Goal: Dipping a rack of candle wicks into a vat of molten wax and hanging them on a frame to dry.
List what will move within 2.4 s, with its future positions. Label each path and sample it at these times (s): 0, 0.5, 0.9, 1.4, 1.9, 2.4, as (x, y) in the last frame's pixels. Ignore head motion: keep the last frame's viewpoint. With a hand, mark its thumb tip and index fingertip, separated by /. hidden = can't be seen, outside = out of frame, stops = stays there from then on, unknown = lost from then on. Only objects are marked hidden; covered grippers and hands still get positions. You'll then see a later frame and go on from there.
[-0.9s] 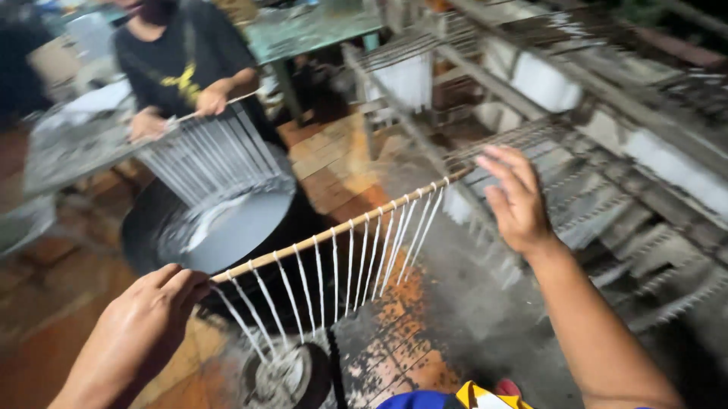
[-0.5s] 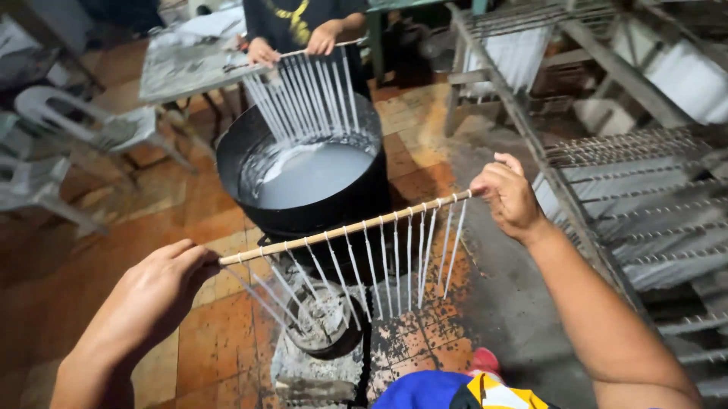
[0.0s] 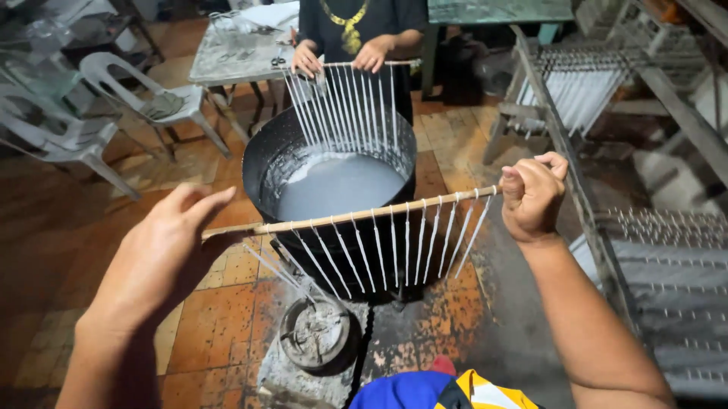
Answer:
wooden rod with hanging candle wicks: (353, 217) (358, 171) (343, 109) (290, 76) (320, 152) (339, 194)
left hand: (242, 243)/(240, 200) (336, 181)/(325, 180) (301, 119)/(292, 120) (258, 81)/(254, 85) (284, 158)/(283, 161) (322, 197)/(321, 198)
right hand: (512, 172)/(511, 196) (487, 121)/(488, 145) (522, 115)/(510, 97) (432, 161)/(434, 164) (423, 184)/(430, 185) (422, 196)/(431, 193)

